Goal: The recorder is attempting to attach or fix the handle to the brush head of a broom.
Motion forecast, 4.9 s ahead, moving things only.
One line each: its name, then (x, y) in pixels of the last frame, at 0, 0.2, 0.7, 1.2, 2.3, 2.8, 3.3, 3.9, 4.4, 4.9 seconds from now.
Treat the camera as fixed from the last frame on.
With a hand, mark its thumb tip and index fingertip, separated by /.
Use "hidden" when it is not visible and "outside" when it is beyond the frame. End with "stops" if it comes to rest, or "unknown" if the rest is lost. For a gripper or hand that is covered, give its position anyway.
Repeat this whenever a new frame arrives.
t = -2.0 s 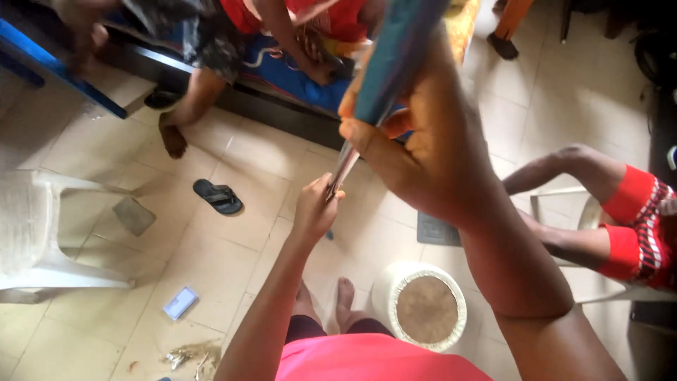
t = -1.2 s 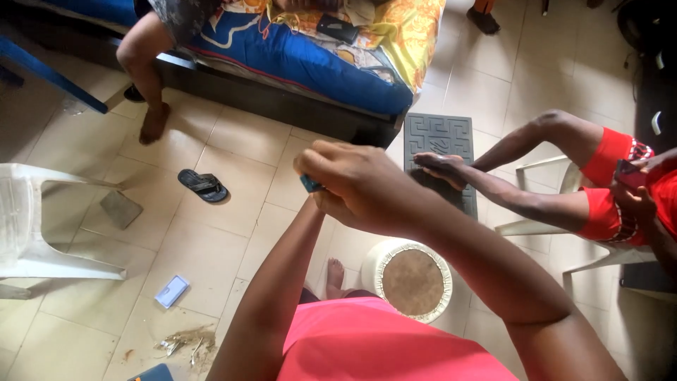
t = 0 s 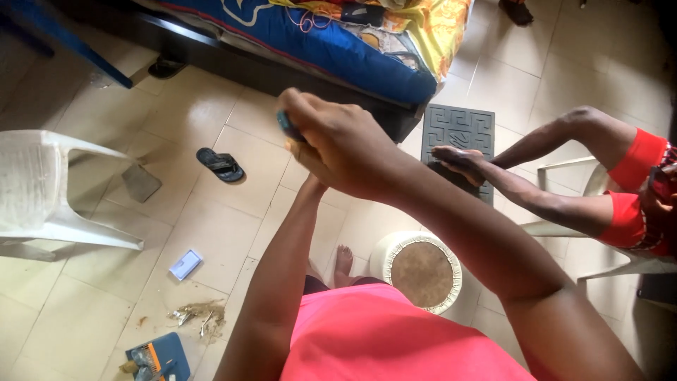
broom with metal pole and teal grip: (290, 127) (331, 149) (330, 133) (308, 156) (293, 168) (251, 147) (242, 137) (228, 131) (216, 127) (193, 82)
left hand: (352, 142)/(346, 122) (344, 161)/(340, 155) (330, 155)/(332, 157) (325, 178)/(326, 173) (312, 170)/(313, 166) (269, 173)/(272, 170) (285, 159)/(281, 154) (253, 154)/(257, 151) (246, 153)/(247, 153) (297, 117)/(283, 95)
right hand: (289, 143)/(291, 112) (308, 121)/(315, 87) (351, 49)/(359, 30) (262, 104)/(280, 41) (197, 114)/(196, 67) (210, 78)/(213, 45) (135, 64)/(139, 33) (160, 88)/(168, 59) (133, 67)/(134, 30) (172, 93)/(160, 41)

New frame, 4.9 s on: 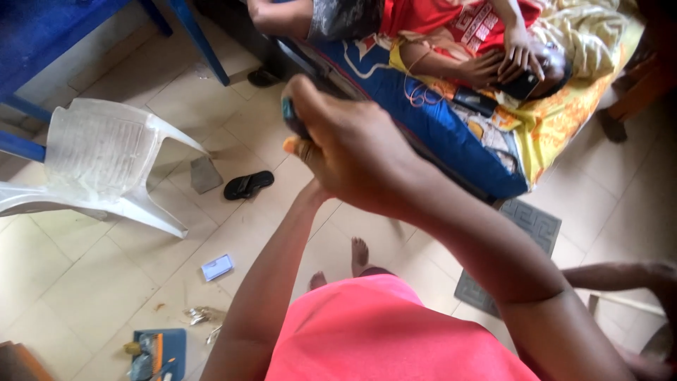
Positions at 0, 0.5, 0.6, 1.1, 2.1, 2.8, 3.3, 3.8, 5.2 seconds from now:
broom with metal pole and teal grip: (292, 116) (300, 123) (313, 85) (323, 57) (362, 103) (348, 122) (327, 125) (356, 107) (349, 88)
left hand: (364, 164)/(358, 137) (363, 131)/(353, 112) (365, 128)/(357, 110) (383, 126)/(370, 102) (360, 134)/(359, 132) (341, 150)/(345, 150) (312, 150)/(315, 150) (356, 135)/(349, 132) (366, 127)/(358, 129)
right hand: (288, 149)/(301, 108) (320, 129)/(331, 95) (331, 102)/(344, 63) (354, 75)/(378, 25) (360, 60)/(375, 3) (349, 72)/(369, 33) (354, 76)/(373, 52) (367, 41)/(385, 2) (357, 100)/(363, 62)

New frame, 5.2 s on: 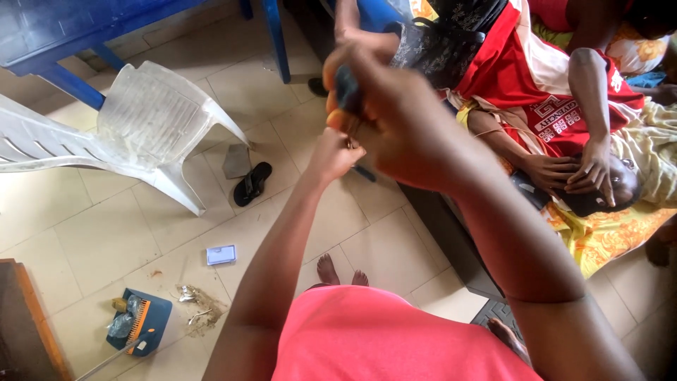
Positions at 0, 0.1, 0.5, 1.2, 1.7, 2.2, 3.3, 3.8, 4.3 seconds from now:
broom with metal pole and teal grip: (347, 106) (331, 109) (324, 135) (361, 124) (330, 116) (353, 106) (317, 120) (343, 109) (319, 133)
left hand: (365, 147)/(357, 147) (367, 138)/(360, 130) (321, 154)/(321, 151) (362, 149)/(361, 148) (315, 140)/(318, 141) (346, 135)/(348, 132) (303, 140)/(307, 142) (356, 164)/(360, 147) (356, 124)/(357, 119)
right hand: (330, 120)/(340, 84) (319, 129)/(327, 97) (332, 99)/(347, 71) (352, 50)/(379, 26) (362, 55)/(391, 23) (380, 38)/(407, 21) (325, 79)/(371, 57) (320, 122)/(346, 71) (337, 152)/(349, 109)

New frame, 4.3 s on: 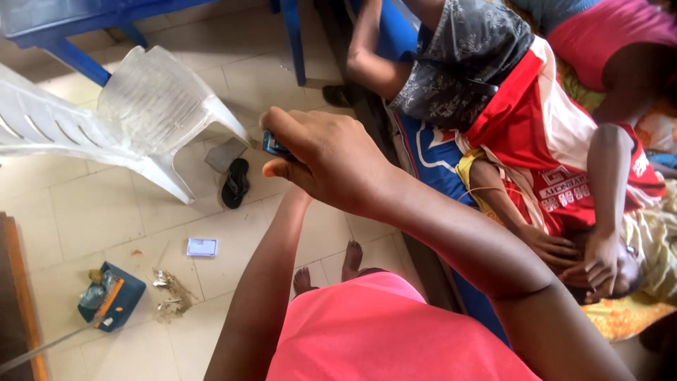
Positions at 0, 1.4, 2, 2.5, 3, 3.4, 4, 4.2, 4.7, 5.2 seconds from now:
broom with metal pole and teal grip: (274, 144) (364, 151) (314, 129) (325, 126) (301, 113) (322, 102) (287, 70) (306, 75) (304, 47) (279, 16)
left hand: (328, 137)/(335, 132) (363, 167)/(363, 168) (308, 156)/(308, 157) (336, 151)/(336, 151) (302, 137)/(305, 137) (326, 129)/(327, 132) (326, 84)/(332, 81) (316, 108)/(316, 98) (301, 91)/(300, 93) (291, 72)/(291, 73)
right hand: (261, 173)/(278, 132) (343, 107)/(380, 69) (320, 84)/(354, 54) (280, 65)/(305, 17) (287, 71)/(316, 33) (291, 37)/outside (278, 71)/(289, 26) (289, 47)/(303, 2) outside outside

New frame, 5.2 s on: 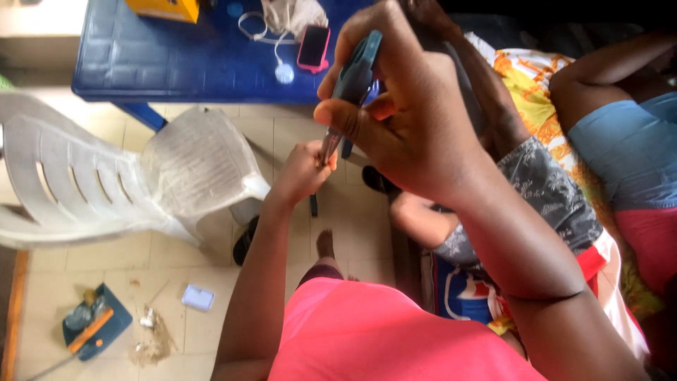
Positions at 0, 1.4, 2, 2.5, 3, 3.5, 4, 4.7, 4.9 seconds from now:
broom with metal pole and teal grip: (331, 143) (308, 111) (368, 132) (354, 112) (314, 141) (360, 126) (318, 126) (369, 106) (349, 113)
left hand: (330, 163)/(330, 166) (311, 137)/(313, 140) (363, 162)/(364, 159) (399, 130)/(403, 115) (340, 132)/(348, 129) (363, 157)/(365, 151) (368, 146)/(372, 136) (395, 154)/(392, 152) (393, 155)/(391, 131)
right hand: (320, 106)/(350, 58) (288, 55)/(322, 5) (369, 70)/(412, 7) (352, 133)/(378, 90) (320, 154)/(323, 128) (345, 140)/(352, 101) (317, 133)/(322, 111) (349, 118)/(363, 82) (334, 129)/(346, 97)

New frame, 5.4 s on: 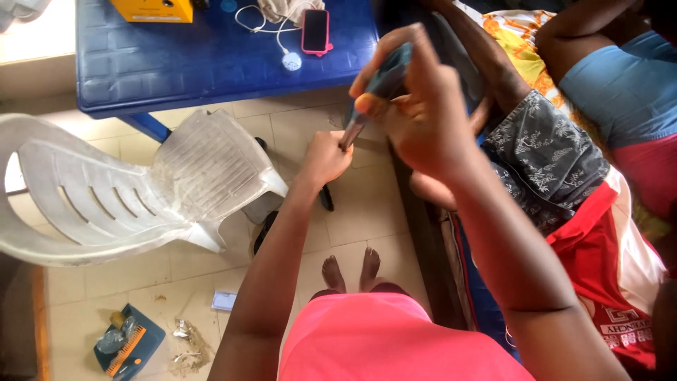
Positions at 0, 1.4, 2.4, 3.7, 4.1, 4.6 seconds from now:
broom with metal pole and teal grip: (351, 131) (298, 251) outside outside outside outside
left hand: (348, 146)/(348, 149) (299, 242)/(301, 234) (209, 353)/(205, 339) outside outside outside
right hand: (357, 97)/(378, 63) (257, 282)/(288, 230) outside outside outside outside

